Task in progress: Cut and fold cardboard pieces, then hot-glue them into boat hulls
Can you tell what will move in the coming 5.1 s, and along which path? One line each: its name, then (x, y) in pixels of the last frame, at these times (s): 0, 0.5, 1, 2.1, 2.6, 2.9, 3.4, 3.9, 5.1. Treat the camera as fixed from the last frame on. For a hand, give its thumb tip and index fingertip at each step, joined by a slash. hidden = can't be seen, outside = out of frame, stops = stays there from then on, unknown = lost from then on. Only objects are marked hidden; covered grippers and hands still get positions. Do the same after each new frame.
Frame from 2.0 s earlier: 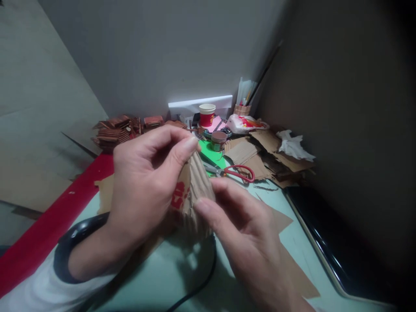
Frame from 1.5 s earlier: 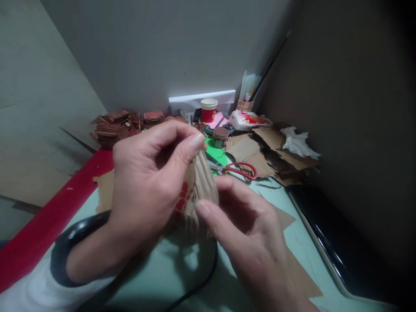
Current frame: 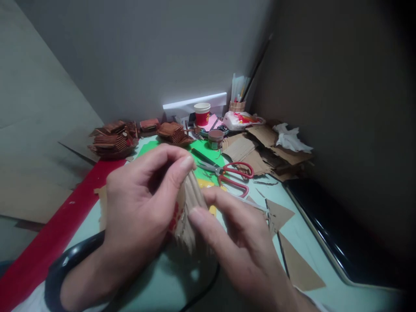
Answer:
brown cardboard boat hull: (188, 215) (190, 214) (191, 218) (157, 194) hidden hidden hidden (109, 193) (167, 197)
left hand: (189, 161)/(196, 170) (193, 157)/(200, 168) (193, 161)/(200, 170) (136, 118)/(149, 132) unknown
right hand: (191, 208)/(187, 214) (188, 213)/(187, 213) (191, 209)/(189, 221) (218, 175)/(226, 191) unknown

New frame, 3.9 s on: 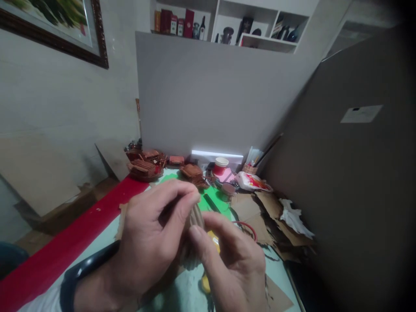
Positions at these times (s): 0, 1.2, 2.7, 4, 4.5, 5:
brown cardboard boat hull: (192, 236) (203, 244) (208, 248) (214, 267) (202, 247) (204, 254)
left hand: (192, 195)/(200, 206) (204, 201)/(208, 211) (210, 207)/(211, 216) unknown
right hand: (195, 226)/(189, 223) (197, 251)/(197, 251) (199, 258)/(210, 269) (217, 241)/(215, 249) (204, 257)/(207, 241) (216, 255)/(209, 238)

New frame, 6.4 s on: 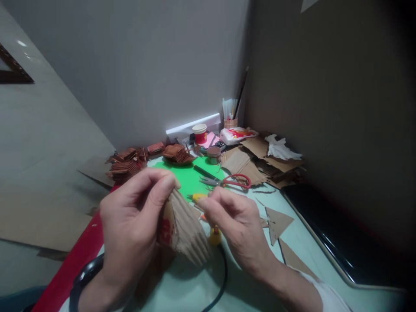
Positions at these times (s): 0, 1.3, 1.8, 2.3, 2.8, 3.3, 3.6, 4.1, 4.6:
brown cardboard boat hull: (182, 229) (200, 247) (192, 239) (164, 223) (171, 218) (173, 219) (172, 219) (172, 219) (183, 220)
left hand: (172, 176)/(179, 188) (190, 194)/(196, 203) (180, 187)/(183, 195) (152, 172)/(157, 181) (160, 169)/(167, 180) (165, 170)/(170, 182) (164, 170)/(170, 181) (164, 171)/(169, 181) (179, 181)/(185, 189)
right hand: (199, 194)/(214, 225) (187, 213)/(194, 215) (199, 187)/(193, 208) (198, 192)/(200, 206) (199, 199)/(218, 233) (206, 192)/(205, 210) (206, 190)/(220, 228) (208, 189)/(201, 185) (176, 224)/(185, 234)

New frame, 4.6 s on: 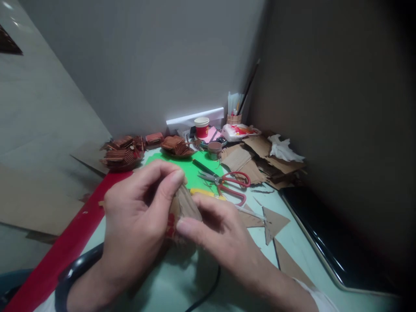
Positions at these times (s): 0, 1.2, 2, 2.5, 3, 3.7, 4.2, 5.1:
brown cardboard boat hull: (182, 217) (166, 211) (179, 225) (190, 232) (202, 245) (199, 239) (193, 241) (179, 236)
left hand: (180, 173)/(186, 183) (159, 155)/(164, 166) (181, 168)/(184, 154) (183, 179)/(191, 168) (198, 189)/(202, 186) (192, 191)/(192, 204) (200, 194)/(197, 214) (191, 184)/(185, 199)
right hand: (174, 220)/(183, 231) (211, 193)/(206, 206) (208, 192)/(201, 186) (214, 196)/(214, 187) (205, 204)/(210, 219) (208, 196)/(213, 215) (225, 177)/(232, 208) (180, 219)/(193, 229)

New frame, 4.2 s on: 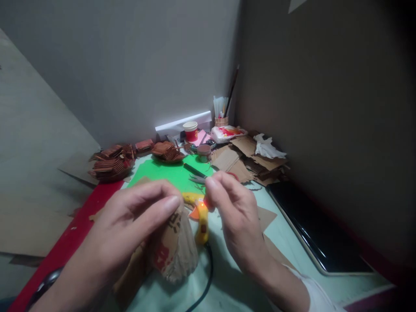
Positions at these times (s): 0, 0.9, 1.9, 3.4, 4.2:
brown cardboard boat hull: (174, 244) (161, 241) (174, 205) (198, 236) (201, 248)
left hand: (180, 198)/(180, 217) (172, 189)/(168, 204) unknown
right hand: (205, 180)/(213, 208) (162, 224)/(176, 232) (191, 193)/(195, 201) (202, 187)/(193, 181) (199, 186)/(188, 189)

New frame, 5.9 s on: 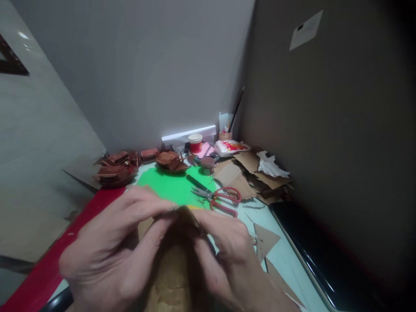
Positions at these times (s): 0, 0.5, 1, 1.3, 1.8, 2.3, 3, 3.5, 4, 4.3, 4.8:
brown cardboard boat hull: (176, 269) (170, 274) (173, 268) (173, 269) (178, 272) (187, 272) (178, 280) (189, 261) (164, 278) (161, 287) (164, 294)
left hand: (169, 215)/(182, 213) (163, 223)/(181, 215) (173, 199)/(171, 204) (172, 200)/(161, 221) (168, 182)/(173, 195) (162, 191)/(150, 211) (153, 219)/(141, 238) (151, 216)/(132, 248) (157, 228)/(168, 214) (163, 236)/(169, 234) (162, 240)/(165, 247)
right hand: (198, 235)/(181, 239) (193, 243)/(177, 253) (193, 230)/(183, 242) (192, 233)/(187, 246) (187, 225)/(190, 240) (189, 210)/(193, 223) (175, 233)/(176, 232) (187, 210)/(188, 211) (174, 227)/(174, 224) (168, 240)/(168, 250) (177, 238)/(166, 251)

